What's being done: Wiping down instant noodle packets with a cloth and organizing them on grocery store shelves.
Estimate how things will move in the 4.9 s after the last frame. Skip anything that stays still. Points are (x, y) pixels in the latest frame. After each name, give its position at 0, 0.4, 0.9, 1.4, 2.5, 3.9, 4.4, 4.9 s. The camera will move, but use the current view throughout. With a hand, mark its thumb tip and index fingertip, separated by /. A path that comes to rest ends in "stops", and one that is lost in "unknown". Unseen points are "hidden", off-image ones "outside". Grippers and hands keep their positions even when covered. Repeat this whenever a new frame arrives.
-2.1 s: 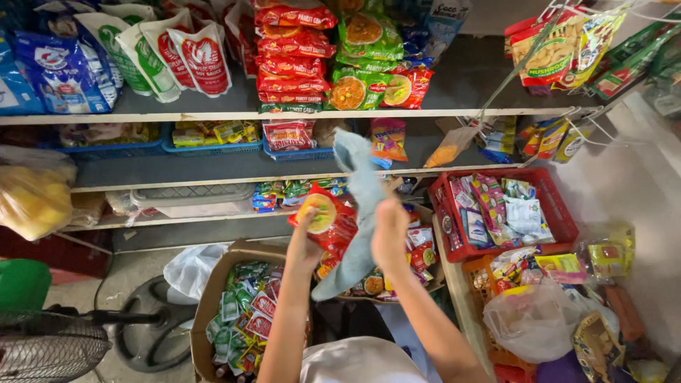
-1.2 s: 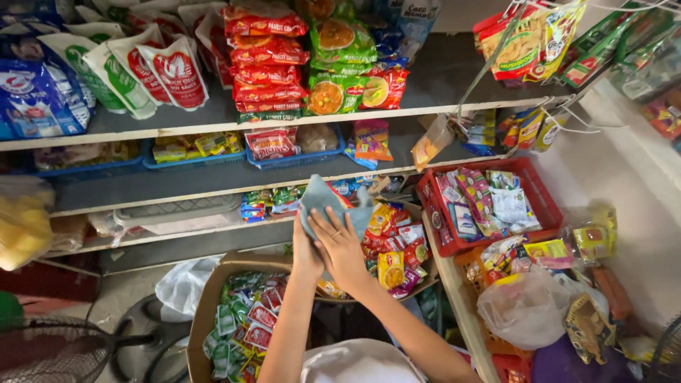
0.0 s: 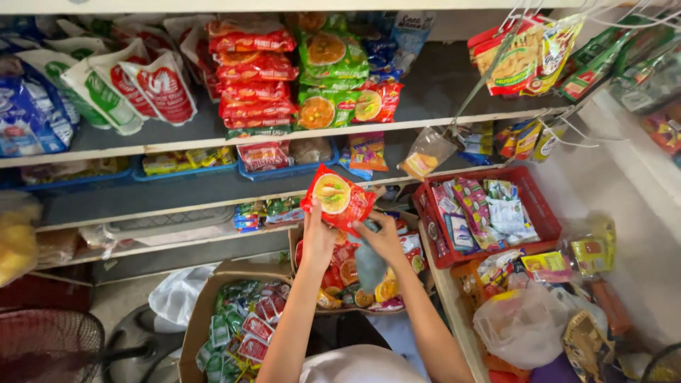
blue-grey cloth: (369, 264) (391, 217) (375, 150) (380, 150) (379, 256) (358, 285) (368, 202) (363, 240)
red instant noodle packet: (338, 199) (375, 150) (367, 95) (367, 90) (379, 103) stops
red instant noodle packet: hidden hidden hidden hidden hidden (344, 275) (345, 213) (341, 214)
left hand: (313, 201)/(321, 191) (358, 159)/(348, 143) (356, 109)/(343, 94) (361, 114)/(347, 87) (312, 250)/(312, 250) (328, 271)/(333, 269) (331, 219)/(345, 211) (332, 215)/(331, 202)
right hand: (354, 223)/(355, 218) (387, 164)/(399, 161) (377, 100)/(391, 96) (372, 94)/(382, 85) (401, 217)/(402, 219) (352, 269)/(357, 267) (370, 224)/(378, 203) (367, 192)/(365, 176)

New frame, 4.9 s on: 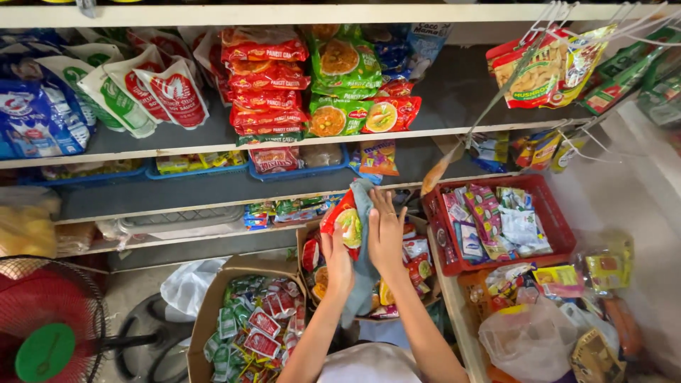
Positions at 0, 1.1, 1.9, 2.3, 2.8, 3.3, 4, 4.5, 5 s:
blue-grey cloth: (364, 255) (418, 213) (384, 191) (413, 222) (373, 239) (409, 184) (406, 195) (333, 256) (400, 246)
red instant noodle packet: (344, 224) (347, 214) (363, 219) (361, 202) (355, 206) (375, 181) (369, 199) (390, 202) (373, 215)
left hand: (335, 226)/(335, 211) (334, 219)/(344, 202) (348, 222)/(347, 216) (336, 206)/(340, 190) (335, 207)/(334, 189) (358, 209)/(361, 197) (354, 207)/(365, 190) (388, 223)/(388, 203) (361, 214)/(357, 207)
right hand: (369, 209)/(369, 190) (362, 213)/(359, 205) (385, 213)/(385, 202) (445, 188)/(437, 170) (384, 189)/(384, 176) (363, 216)/(351, 196) (410, 197)/(393, 188) (407, 200)/(407, 189) (409, 197)/(405, 196)

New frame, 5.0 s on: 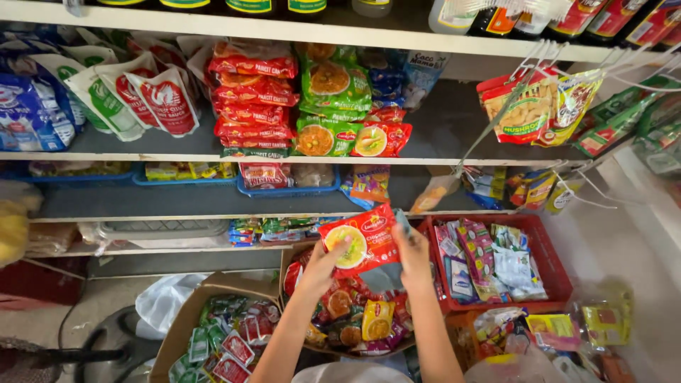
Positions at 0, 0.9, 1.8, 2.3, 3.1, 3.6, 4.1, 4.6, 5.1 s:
blue-grey cloth: (383, 277) (380, 238) (386, 166) (386, 208) (400, 203) (396, 206) (390, 321) (359, 362) (374, 347)
red instant noodle packet: (360, 242) (363, 191) (386, 126) (388, 122) (366, 143) stops
left hand: (347, 239)/(345, 232) (335, 184)/(345, 184) (376, 154)/(374, 148) (381, 148)/(380, 133) (371, 152)/(370, 145) (402, 224)/(392, 201) (343, 285)/(343, 287) (353, 316)/(347, 310) (379, 310)/(377, 307)
right hand: (396, 226)/(393, 225) (420, 195)/(418, 181) (384, 138)/(410, 125) (381, 132)/(406, 120) (402, 143)/(415, 137) (406, 203)/(410, 198) (408, 300)/(408, 296) (386, 318)/(386, 319) (395, 302)/(399, 304)

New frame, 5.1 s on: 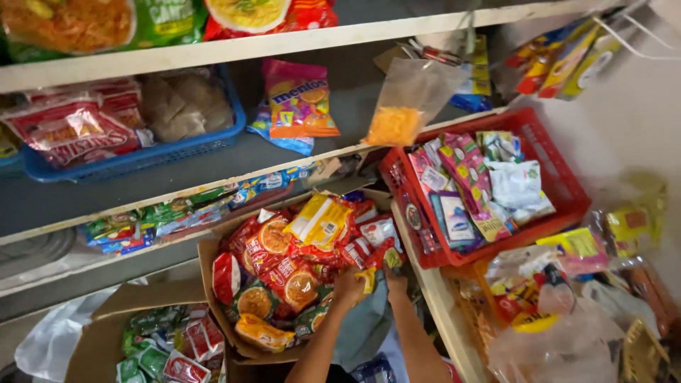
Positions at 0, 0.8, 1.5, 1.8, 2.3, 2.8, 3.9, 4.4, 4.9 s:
blue-grey cloth: (367, 319) (397, 295) outside outside (33, 167) (157, 227) (55, 241) (215, 291) (219, 208)
red instant noodle packet: (385, 255) (311, 289) (156, 343) (26, 205) (102, 265) (175, 217) (223, 208) (179, 239) (201, 238)
yellow instant noodle packet: (365, 280) (354, 285) (348, 289) stops
left hand: (365, 272)/(360, 269) (290, 306)/(323, 270) (38, 299)/(129, 232) outside/(52, 176) (8, 218)/(94, 170) (102, 201)/(168, 184) (107, 233)/(181, 196) (104, 233)/(168, 189) (159, 219)/(243, 200)
right hand: (382, 256)/(387, 257) (427, 255)/(427, 237) outside (33, 371)/outside (60, 212)/(18, 137) (197, 193)/(181, 146) (91, 292)/(29, 234) (237, 203)/(221, 169) (272, 275)/(242, 231)

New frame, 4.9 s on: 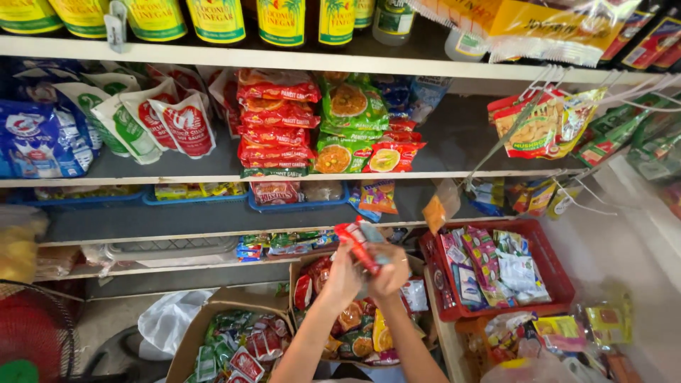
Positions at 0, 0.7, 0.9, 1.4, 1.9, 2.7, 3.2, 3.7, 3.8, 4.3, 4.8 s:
blue-grey cloth: (370, 236) (405, 246) (376, 233) (359, 270) (401, 249) (415, 190) (410, 198) (404, 203) (403, 204) (424, 205) (401, 192)
red instant noodle packet: (359, 247) (357, 235) (352, 217) (354, 228) (374, 200) (414, 123) (411, 126) (410, 126) (410, 124) (416, 122) (400, 101)
left hand: (348, 236)/(371, 237) (368, 247)/(359, 235) (354, 244)/(340, 225) (352, 235)/(356, 227) (371, 210)/(369, 194) (402, 136)/(396, 132) (397, 140)/(391, 139) (397, 140)/(391, 133) (399, 144)/(392, 132) (412, 159)/(409, 145) (401, 142)/(391, 124)
right hand: (387, 262)/(373, 247) (465, 231)/(445, 216) (383, 256)/(378, 234) (372, 227)/(370, 210) (431, 215)/(410, 210) (436, 150)/(435, 147) (432, 143)/(434, 147) (435, 144)/(436, 147) (435, 142)/(437, 144) (428, 152)/(429, 143) (401, 138)/(406, 113)

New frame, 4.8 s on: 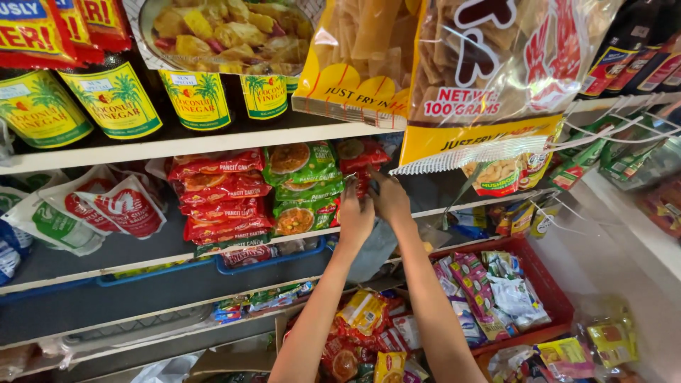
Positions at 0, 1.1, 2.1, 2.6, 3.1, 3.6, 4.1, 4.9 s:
blue-grey cloth: (375, 247) (347, 336) outside outside outside outside outside (347, 378)
red instant noodle packet: hidden hidden (393, 351) (393, 351) (393, 351) (380, 343) (382, 351) (303, 353)
yellow instant noodle packet: (389, 368) (389, 368) (389, 368) (389, 368) (372, 373) outside stops
left hand: (367, 196)/(355, 178) (346, 311)/(346, 304) outside outside outside (345, 380)/(337, 374) (344, 382)/outside (300, 354)/(303, 333)
right hand: (367, 190)/(369, 165) (354, 325)/(359, 298) outside outside outside (382, 357)/(387, 353) (392, 364)/(396, 361) (365, 326)/(365, 318)

